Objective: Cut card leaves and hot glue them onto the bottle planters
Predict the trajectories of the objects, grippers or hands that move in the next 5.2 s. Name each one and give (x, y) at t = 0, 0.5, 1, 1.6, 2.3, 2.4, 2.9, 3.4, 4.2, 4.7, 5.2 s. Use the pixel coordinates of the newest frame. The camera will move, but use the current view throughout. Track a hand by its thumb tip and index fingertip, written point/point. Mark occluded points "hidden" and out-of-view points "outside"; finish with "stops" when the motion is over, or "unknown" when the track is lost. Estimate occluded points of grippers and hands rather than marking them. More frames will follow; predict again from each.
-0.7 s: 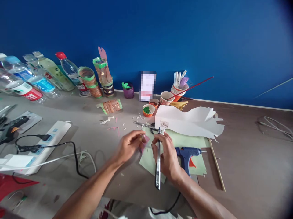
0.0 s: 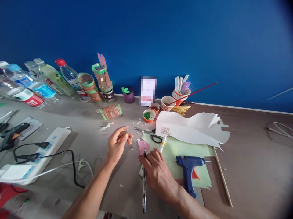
black and clear pen: (145, 181) (132, 190) stops
white acrylic marker with yellow band: (163, 145) (163, 145) (154, 154) (179, 145) (162, 148) (160, 147) (159, 152) (160, 162) (172, 156) (172, 149) (229, 139)
clear marker cap: (164, 139) (164, 139) (162, 143) (159, 151) (148, 157) hidden hidden hidden (149, 157) (156, 161) (154, 170)
tiny pale green card piece: (127, 131) (140, 140) hidden hidden hidden hidden hidden hidden hidden hidden hidden
left hand: (130, 133)/(129, 127) (138, 143)/(142, 136) (147, 152)/(153, 148) (150, 159)/(155, 156) (151, 156)/(155, 156) (152, 156)/(154, 159) (150, 158)/(157, 158) (148, 159)/(155, 162) (151, 160)/(155, 158) (156, 165)/(158, 167) (154, 169)/(153, 181)
right hand: (148, 165)/(139, 159) (153, 160)/(144, 155) (165, 148)/(159, 149) (171, 148)/(170, 146) (155, 151)/(154, 155) (153, 151)/(152, 155) (152, 155)/(148, 155) (152, 161)/(147, 157) (159, 159)/(153, 156) (163, 154)/(156, 159) (226, 136)/(209, 141)

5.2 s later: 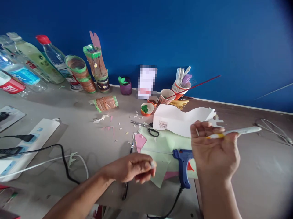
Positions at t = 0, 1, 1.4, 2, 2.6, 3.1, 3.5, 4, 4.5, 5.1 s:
white acrylic marker with yellow band: (233, 133) (159, 179) (158, 176) (158, 175) (173, 169) (169, 172) (166, 173) (165, 173) stops
clear marker cap: (152, 164) (142, 151) (141, 149) (142, 153) (139, 166) (139, 170) stops
left hand: (152, 163)/(150, 175) (141, 154)/(140, 154) (140, 154)/(139, 153) (142, 157)/(141, 157) (135, 167)/(141, 166) (132, 169)/(137, 171) (134, 170)/(138, 170) stops
right hand: (227, 129)/(210, 134) (154, 165)/(145, 154) (155, 164)/(146, 152) (156, 165)/(146, 152) (159, 161)/(153, 158) (156, 164)/(152, 162) (155, 164)/(150, 161) (155, 164)/(151, 163) stops

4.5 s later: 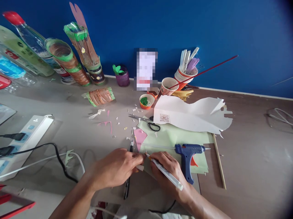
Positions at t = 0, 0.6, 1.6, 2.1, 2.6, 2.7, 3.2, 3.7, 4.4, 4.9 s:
white acrylic marker with yellow band: (165, 171) (164, 172) (165, 172) (165, 171) (178, 170) (181, 172) (184, 168) (180, 168) (175, 166) (175, 161)
clear marker cap: (140, 167) (140, 167) (140, 167) (140, 167) (141, 165) (142, 160) (145, 155) (146, 157) (152, 165) (154, 166)
left hand: (134, 168)/(140, 166) (134, 167)/(139, 166) (134, 168)/(140, 166) (134, 167)/(139, 167) (138, 165)/(143, 162) (139, 161)/(144, 160) (141, 152)/(146, 151) (142, 153)/(147, 152) (146, 160)/(150, 163) (149, 162)/(154, 156)
right hand: (155, 161)/(150, 160) (155, 162)/(150, 162) (155, 162)/(151, 161) (155, 161)/(150, 161) (161, 160)/(159, 157) (163, 161)/(161, 158) (179, 166)/(164, 160) (169, 163)/(158, 161) (166, 163)/(160, 164) (167, 160)/(161, 161)

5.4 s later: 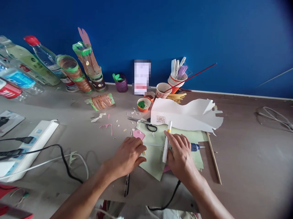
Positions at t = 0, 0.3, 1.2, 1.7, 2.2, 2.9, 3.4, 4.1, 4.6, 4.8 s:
white acrylic marker with yellow band: (167, 142) (160, 140) (160, 140) (158, 126) (154, 133) stops
clear marker cap: (170, 125) (158, 126) (158, 126) (157, 124) (154, 122) stops
tiny pale green card piece: (144, 153) hidden hidden hidden hidden (144, 151) (147, 152) (133, 136) (125, 128) (126, 129)
left hand: (143, 157)/(144, 153) (143, 158)/(143, 155) (143, 155)/(143, 155) (142, 154)/(143, 154) (141, 153)/(144, 155) (144, 151)/(137, 150) (145, 154)/(141, 150) (134, 137)/(132, 138) (128, 130)/(126, 130) (130, 131)/(127, 131)
right hand: (171, 147)/(163, 133) (175, 145)/(165, 131) (158, 146)/(148, 140) (157, 149)/(147, 139) (157, 149)/(149, 137) (153, 151)/(147, 152) (153, 152)/(152, 158) (151, 148)/(148, 150) (151, 128)/(149, 130) (151, 134)/(151, 138)

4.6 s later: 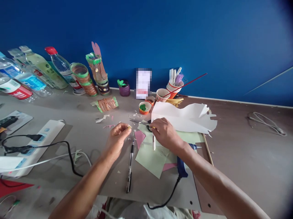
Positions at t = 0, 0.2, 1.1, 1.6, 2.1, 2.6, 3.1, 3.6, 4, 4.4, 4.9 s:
black-handled scissors: (146, 124) (146, 124) (146, 124) (147, 124) (139, 140) (149, 142) (143, 146) (143, 146) (143, 146) stops
tiny pale green card piece: (130, 127) (131, 127) (132, 129) (132, 131) (134, 133) (138, 133) (138, 137) stops
left hand: (132, 128)/(129, 129) (133, 129)/(130, 130) (135, 130)/(132, 131) (135, 131)/(133, 132) (137, 133)/(134, 134) (139, 134)/(136, 135) (140, 135)/(138, 138) (141, 137)/(141, 138) (142, 137)/(141, 139) (141, 138)/(141, 140) (142, 139)/(139, 141)
right hand: (153, 128)/(150, 130) (152, 134)/(152, 138) (155, 127)/(152, 127) (155, 129)/(153, 128) (144, 147)/(142, 143) (148, 151)/(143, 140) (144, 156)/(142, 148) (143, 155)/(142, 149) (143, 156)/(140, 150) (143, 157)/(139, 150) (144, 156)/(141, 152)

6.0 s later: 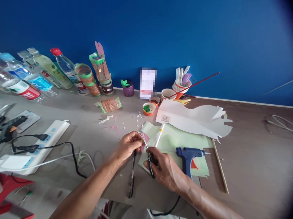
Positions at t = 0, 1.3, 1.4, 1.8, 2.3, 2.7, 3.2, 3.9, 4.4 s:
black-handled scissors: (149, 152) (149, 152) (149, 152) (152, 150) (148, 151) (149, 151) (148, 150) (154, 148) (161, 141)
tiny pale green card piece: (142, 142) (144, 138) (144, 138) (142, 137) (143, 139) (146, 140) (145, 141) (144, 139) (150, 153)
left hand: (145, 143)/(142, 141) (145, 139)/(144, 142) (145, 138)/(143, 142) (143, 137)/(142, 142) (145, 138)/(142, 144) (147, 141)/(144, 146) (147, 141)/(144, 146) (146, 140)/(142, 145) (151, 155)/(147, 157)
right hand: (149, 162)/(145, 155) (147, 159)/(146, 159) (147, 160)/(145, 159) (148, 157)/(147, 155) (144, 159)/(144, 156) (146, 159)/(144, 156) (146, 160)/(144, 155) (149, 154)/(147, 151) (152, 151)/(155, 141)

